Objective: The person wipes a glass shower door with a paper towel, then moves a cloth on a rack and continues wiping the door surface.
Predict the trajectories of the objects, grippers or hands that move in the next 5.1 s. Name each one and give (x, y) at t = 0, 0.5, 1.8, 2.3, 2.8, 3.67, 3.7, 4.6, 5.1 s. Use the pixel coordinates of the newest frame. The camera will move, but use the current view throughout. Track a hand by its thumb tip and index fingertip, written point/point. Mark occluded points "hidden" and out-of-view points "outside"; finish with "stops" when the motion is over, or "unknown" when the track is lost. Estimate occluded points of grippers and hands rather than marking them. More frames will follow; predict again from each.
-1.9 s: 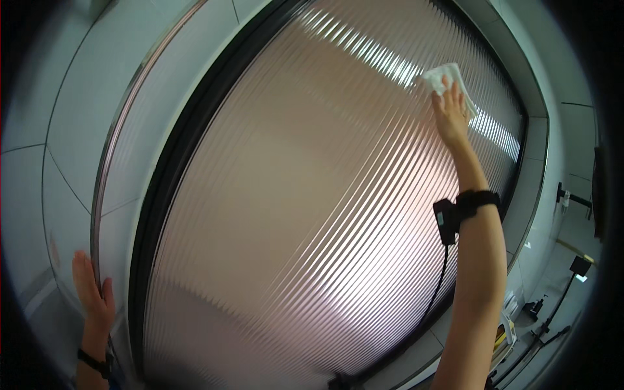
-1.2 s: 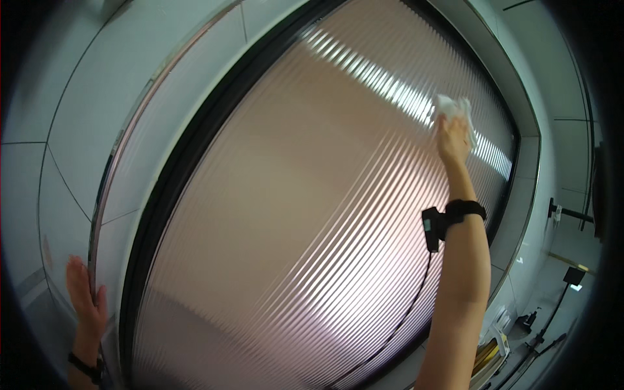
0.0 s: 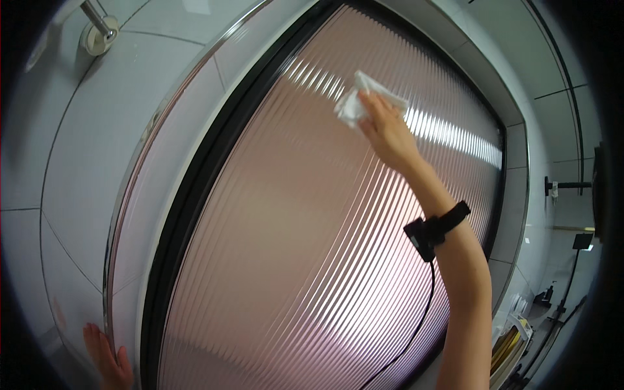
white paper towel: (366, 97) (348, 42) (236, 162) (187, 270) (173, 347) (219, 364) (227, 351) (281, 377) outside
left hand: (115, 347)/(96, 327) (106, 350)/(85, 331) (116, 344)/(99, 325) (117, 343)/(98, 323) (114, 339)/(93, 320) (110, 335)/(88, 315) stops
right hand: (363, 113)/(365, 90) (330, 55)/(343, 33) (223, 186)/(230, 144) (183, 299)/(175, 268) (182, 366)/(167, 347) (229, 389)/(211, 373) (236, 377)/(218, 360) outside/(272, 378) outside

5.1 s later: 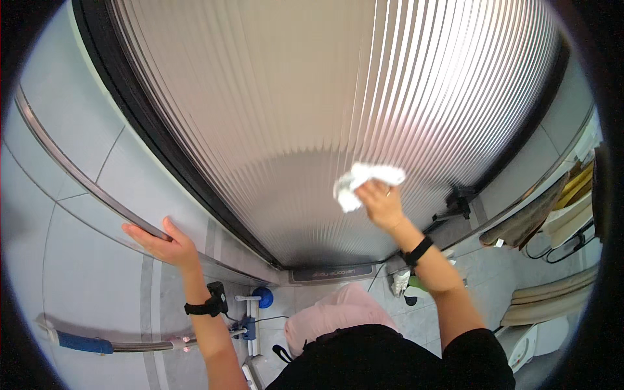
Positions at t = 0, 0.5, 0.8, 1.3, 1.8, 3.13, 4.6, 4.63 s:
white paper towel: (364, 180) (375, 53) (347, 137) (346, 77) (308, 178) (278, 154) (445, 20) (442, 30)
right hand: (366, 198)/(353, 184) (371, 96)/(385, 50) (348, 163)/(337, 141) (347, 123)/(344, 83) (325, 194)/(301, 179) (298, 176)/(272, 161) (424, 49)/(450, 12) (413, 65)/(442, 28)

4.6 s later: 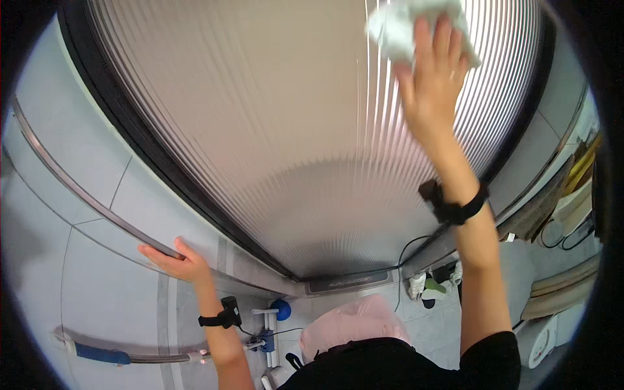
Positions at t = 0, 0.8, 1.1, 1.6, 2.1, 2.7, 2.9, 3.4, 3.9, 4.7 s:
white paper towel: (417, 29) (441, 30) (458, 68) (412, 203) (474, 94) (489, 98) (496, 98) (482, 161) (493, 144) (472, 179)
left hand: (174, 240)/(142, 246) (170, 239)/(141, 246) (170, 237)/(142, 244) (170, 239)/(141, 247) (170, 237)/(140, 246) (170, 241)/(142, 248) (167, 241)/(140, 250) (168, 241)/(139, 250) (166, 246)/(149, 248) (168, 244)/(161, 248)
right hand: (394, 70)/(416, 27) (411, 67)/(446, 32) (420, 94)/(464, 68) (387, 213)/(416, 198) (445, 108)/(484, 94) (464, 114)/(495, 95) (472, 114)/(500, 96) (471, 160)/(473, 157) (475, 160)/(495, 140) (456, 198)/(471, 176)

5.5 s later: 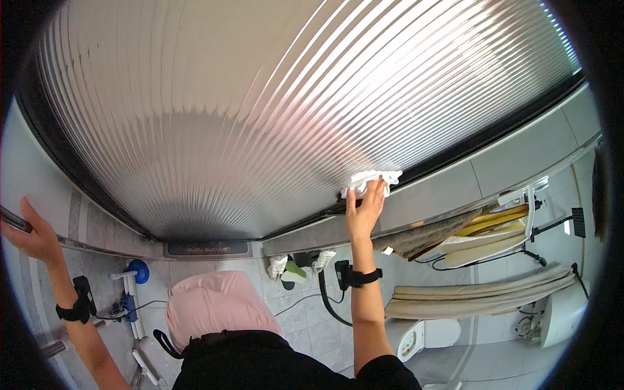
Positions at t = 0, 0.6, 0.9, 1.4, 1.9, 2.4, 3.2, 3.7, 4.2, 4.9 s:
white paper towel: (371, 180) (435, 145) (460, 135) (387, 177) (368, 192) (368, 190) (346, 200) (364, 189) (370, 190) (348, 189)
right hand: (347, 192)/(372, 179) (404, 148)/(437, 143) (435, 136)/(458, 129) (368, 187)/(390, 176) (364, 199)/(372, 190) (363, 197)/(372, 189) (343, 208)/(352, 201) (361, 199)/(365, 193) (368, 196)/(372, 188) (344, 200)/(343, 194)

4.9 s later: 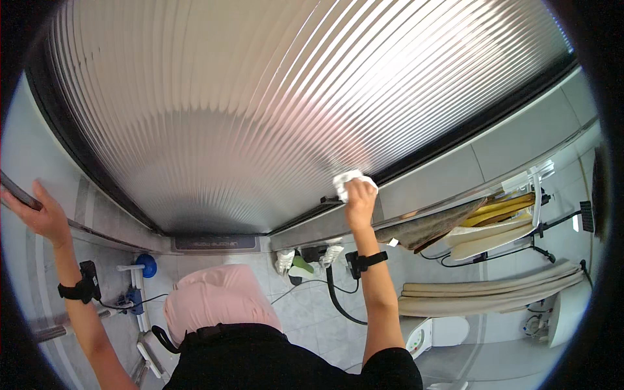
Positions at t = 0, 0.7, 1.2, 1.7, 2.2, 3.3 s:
white paper towel: (352, 181) (366, 191) (361, 191) (365, 204) (367, 214) (369, 194)
left hand: (35, 183)/(29, 194) (38, 177)/(15, 184) (37, 179)/(19, 186) (38, 178)/(14, 186) (43, 176)/(19, 184) (42, 181)/(17, 189)
right hand: (349, 192)/(348, 186) (367, 198)/(365, 191) (359, 203)/(360, 191) (348, 191)/(350, 192) (370, 213)/(371, 205) (367, 207)/(366, 195)

